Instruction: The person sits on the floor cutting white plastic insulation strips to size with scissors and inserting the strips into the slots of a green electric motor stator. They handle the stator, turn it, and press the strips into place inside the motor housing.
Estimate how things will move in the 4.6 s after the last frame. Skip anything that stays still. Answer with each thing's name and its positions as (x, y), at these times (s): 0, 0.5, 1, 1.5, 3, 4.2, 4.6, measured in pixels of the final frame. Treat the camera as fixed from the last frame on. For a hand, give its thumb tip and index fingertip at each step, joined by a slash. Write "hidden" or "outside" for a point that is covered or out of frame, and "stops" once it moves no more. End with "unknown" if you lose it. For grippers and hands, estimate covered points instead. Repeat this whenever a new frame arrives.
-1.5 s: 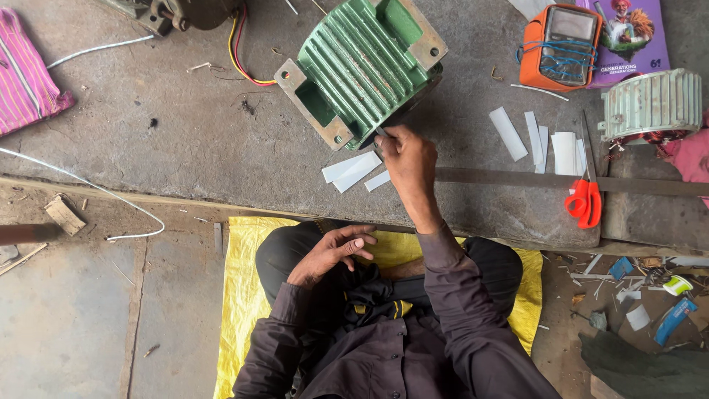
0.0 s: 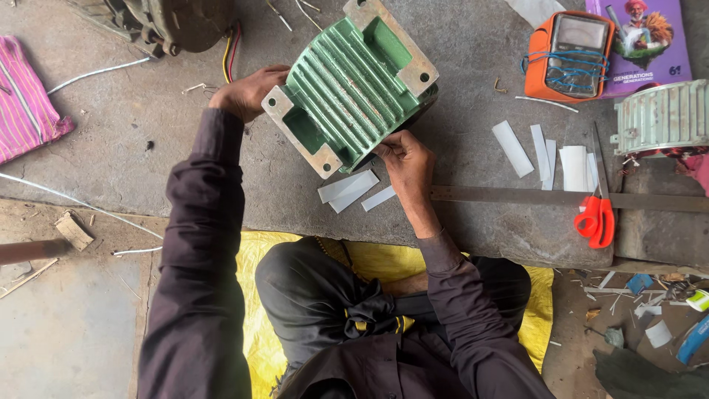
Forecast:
white plastic insulation strip: (378, 198) (378, 198) (378, 198) (378, 198) (372, 246) (419, 273) (415, 265)
left hand: (298, 101)/(309, 78) (296, 109)/(310, 86) (299, 108)/(308, 78) (294, 110)/(306, 74) (369, 258)/(374, 242) (407, 280)/(415, 269) (404, 274)/(412, 259)
right hand: (373, 146)/(381, 144) (372, 150)/(378, 147) (369, 148)/(378, 146) (376, 146)/(381, 142) (381, 268)/(378, 257) (416, 306)/(418, 277) (411, 291)/(420, 265)

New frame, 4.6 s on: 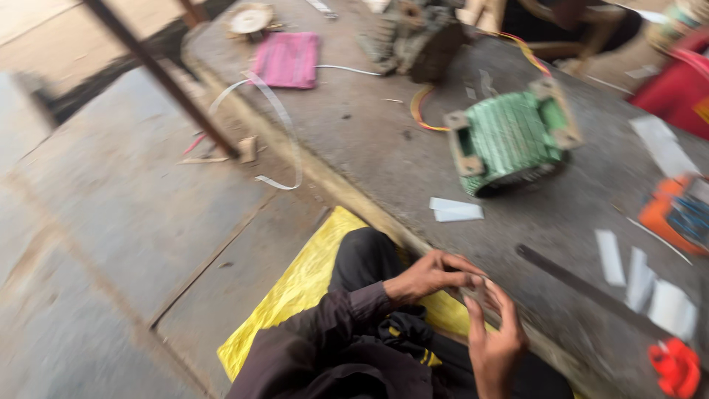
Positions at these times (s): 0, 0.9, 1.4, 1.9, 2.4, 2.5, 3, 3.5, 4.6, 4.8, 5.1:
white plastic insulation strip: (479, 293) (478, 264) (477, 256) (493, 195) (492, 192) (492, 193) (487, 206) (496, 191) (488, 199) stops
left hand: (474, 281)/(483, 279) (463, 258)/(470, 252) (465, 251)/(470, 248) (446, 241)/(451, 232) (432, 236)/(440, 234) (433, 237)/(442, 236) (436, 243)/(445, 242) (429, 243)/(437, 243) stops
right hand: (471, 300)/(490, 283) (473, 262)/(482, 255) (475, 257)/(480, 251) (496, 198)/(497, 194) (496, 192)/(497, 190) (495, 191)/(495, 190) (482, 199)/(491, 192) (498, 195)/(512, 184) (486, 195)/(491, 196) (485, 194)/(495, 192) (488, 194)/(496, 193)

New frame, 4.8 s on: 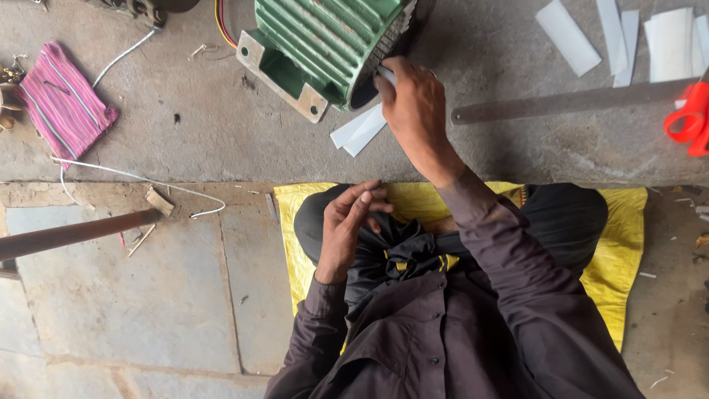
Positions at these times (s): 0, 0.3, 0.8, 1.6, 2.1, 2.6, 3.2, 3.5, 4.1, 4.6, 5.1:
green finned motor stator: (330, 39) (330, 39) (330, 39) (330, 39) (330, 39) (330, 39) (333, 28) (332, 30) (334, 24) stops
left hand: (365, 195)/(377, 183) (362, 195)/(374, 182) (365, 194)/(376, 182) (362, 195)/(372, 181) (351, 191)/(360, 178) (246, 103)/(254, 85) (278, 46)/(283, 28) (279, 60)/(286, 38) (280, 57)/(286, 43) (276, 62)/(277, 39) (282, 68)/(283, 40)

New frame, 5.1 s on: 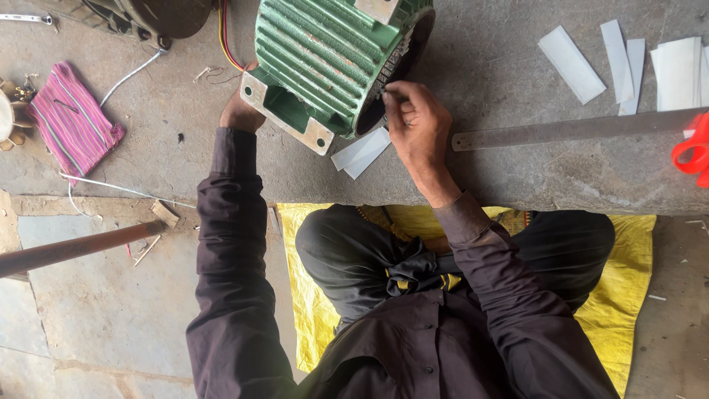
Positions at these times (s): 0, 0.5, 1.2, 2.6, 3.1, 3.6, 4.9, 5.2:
green finned motor stator: (335, 59) (336, 60) (336, 58) (404, 12) (416, 0) (395, 11) (355, 26) (327, 58)
left hand: (284, 89)/(286, 61) (287, 89)/(284, 59) (285, 89)/(285, 61) (317, 119)/(329, 90) (333, 122)/(329, 92) (331, 122)/(328, 88) (294, 131)/(267, 99) (340, 141)/(235, 87)
right hand: (386, 95)/(388, 90) (383, 97)/(387, 92) (385, 98)/(390, 92) (482, 47)/(476, 38) (535, 35)/(529, 23) (495, 34)/(487, 22) (450, 92)/(456, 61) (449, 168)/(449, 126)

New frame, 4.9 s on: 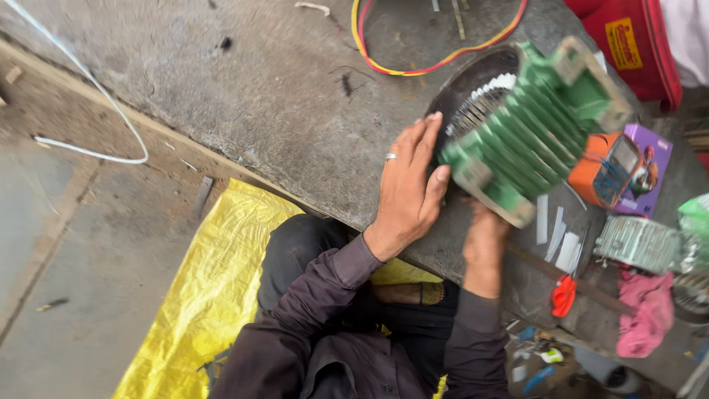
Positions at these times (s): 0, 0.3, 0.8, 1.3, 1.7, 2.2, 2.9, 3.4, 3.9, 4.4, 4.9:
green finned motor stator: (526, 127) (517, 142) stops
white plastic insulation strip: (425, 205) (425, 205) (425, 205) (418, 200) (433, 247) (460, 313) (452, 320) (454, 324) (450, 318) (448, 190) (450, 172)
left hand: (449, 169)/(432, 120) (505, 212)/(481, 114) (430, 191)/(420, 162) (397, 211)/(390, 195) (418, 244)/(411, 231) (446, 316)/(450, 289) (444, 308)/(446, 297) (442, 317)/(448, 299) (433, 305)/(431, 289) (365, 253)/(362, 231) (351, 254)/(352, 236)
right hand: (483, 192)/(493, 174) (465, 247)/(481, 218) (435, 333)/(427, 312) (438, 336)/(429, 307) (443, 335)/(450, 311) (448, 330)/(467, 319) (443, 325)/(458, 311) (440, 323)/(450, 311) (447, 316)/(453, 298) (445, 196)/(446, 188) (447, 171)/(446, 166)

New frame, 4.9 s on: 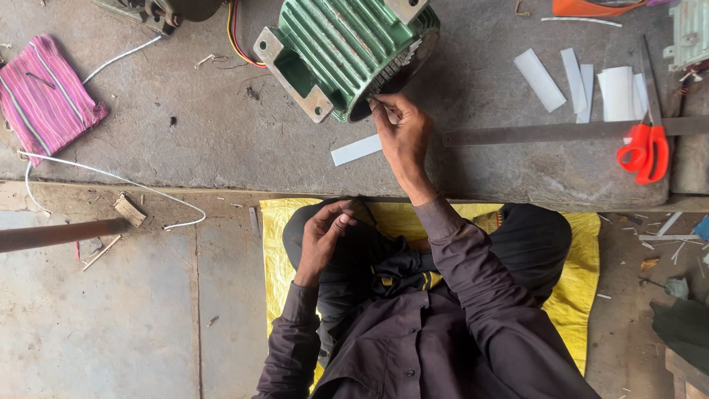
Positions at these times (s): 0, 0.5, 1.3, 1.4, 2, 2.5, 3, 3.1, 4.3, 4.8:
white plastic insulation strip: (374, 102) (374, 99) (385, 116) (386, 115) (383, 114) (380, 109) (384, 109) (383, 109) (374, 104) (372, 103)
left hand: (346, 217)/(349, 202) (348, 218)/(352, 204) (348, 219)/(353, 204) (348, 219)/(353, 204) (348, 218)/(353, 204) (349, 219)/(353, 204) (351, 218)/(354, 204) (351, 218)/(354, 204) (352, 219)/(355, 206) (271, 129)/(283, 117)
right hand: (373, 102)/(374, 98) (371, 102)/(376, 98) (371, 121)/(381, 108) (372, 118)/(380, 110) (370, 115)/(386, 102) (372, 109)/(379, 100) (377, 111)/(384, 106) (377, 114)/(385, 108) (381, 109)/(383, 100) (373, 107)/(381, 107)

